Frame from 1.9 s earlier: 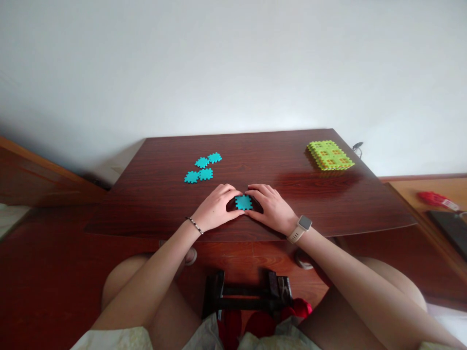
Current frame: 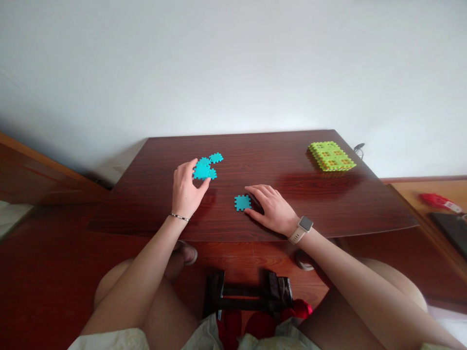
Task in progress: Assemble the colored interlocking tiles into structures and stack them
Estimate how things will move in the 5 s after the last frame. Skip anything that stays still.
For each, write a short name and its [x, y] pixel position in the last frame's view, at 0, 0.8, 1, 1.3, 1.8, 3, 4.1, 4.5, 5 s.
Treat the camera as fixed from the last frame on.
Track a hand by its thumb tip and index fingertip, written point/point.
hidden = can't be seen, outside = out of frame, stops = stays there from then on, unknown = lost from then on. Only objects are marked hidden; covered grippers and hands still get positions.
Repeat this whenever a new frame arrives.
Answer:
teal interlocking tile: [201, 171] [245, 191] [245, 191] [247, 193] [249, 191] [254, 199] stops
left hand: [207, 178]/[199, 161] [248, 199]/[245, 179] [250, 200]/[245, 180] [252, 202]/[247, 181] [246, 199]/[246, 180] [251, 208]/[253, 189] [244, 210]/[249, 198] stops
right hand: [246, 210]/[243, 189] [250, 205]/[247, 181] [250, 205]/[247, 181] [252, 204]/[248, 182] [252, 203]/[249, 180] [257, 209]/[252, 191] [259, 209]/[255, 194] stops

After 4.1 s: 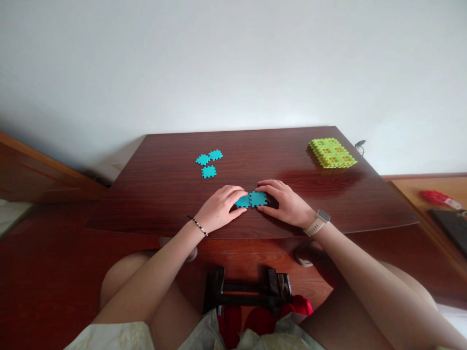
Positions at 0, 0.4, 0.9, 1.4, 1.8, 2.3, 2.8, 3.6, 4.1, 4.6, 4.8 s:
left hand: [245, 208]/[250, 196] [244, 207]/[249, 197] [245, 207]/[249, 197] [245, 207]/[251, 200] [245, 207]/[251, 201] [245, 207]/[252, 202] [245, 207]/[252, 201] [246, 206]/[253, 200] [247, 206]/[254, 202] [247, 207]/[255, 207] [247, 206]/[256, 200]

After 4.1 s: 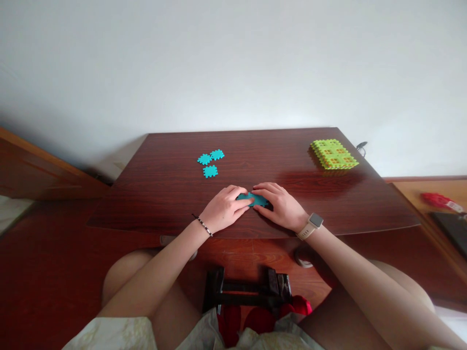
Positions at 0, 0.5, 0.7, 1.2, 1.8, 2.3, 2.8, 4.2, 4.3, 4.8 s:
teal interlocking tile: [210, 171] [210, 171] [210, 171] [210, 171] [210, 171] [210, 171] [210, 171] [237, 186] [240, 188] [249, 196]
left hand: [248, 206]/[255, 202] [248, 207]/[256, 207] [247, 206]/[257, 200] [248, 206]/[255, 200] [247, 207]/[255, 199] [247, 206]/[256, 199] [232, 193]/[238, 181] [236, 193]/[239, 176] [240, 196]/[243, 178] [249, 206]/[252, 186]

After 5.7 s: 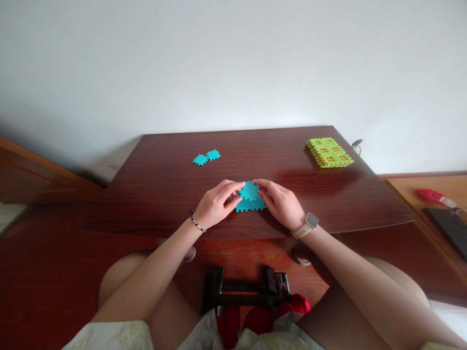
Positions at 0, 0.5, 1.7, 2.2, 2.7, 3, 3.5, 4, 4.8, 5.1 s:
left hand: [239, 198]/[246, 186] [239, 197]/[245, 186] [237, 194]/[243, 182] [236, 195]/[244, 184] [235, 193]/[240, 190] stops
right hand: [260, 193]/[254, 183] [258, 193]/[257, 184] [255, 198]/[251, 182] [255, 197]/[251, 183] [253, 200]/[250, 188] [253, 202]/[250, 196] [249, 208]/[247, 198] [248, 211]/[246, 199] stops

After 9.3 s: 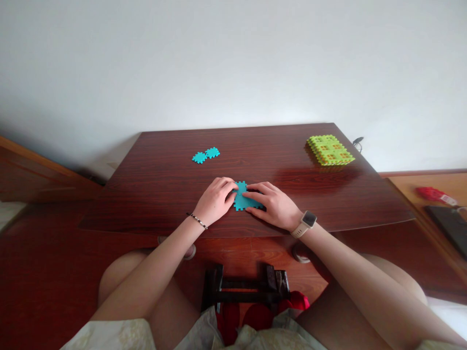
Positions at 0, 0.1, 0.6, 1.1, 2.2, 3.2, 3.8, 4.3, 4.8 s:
teal interlocking tile: [199, 157] [199, 157] [199, 157] [199, 157] [199, 157] [200, 161] [205, 168] [211, 173] [234, 180]

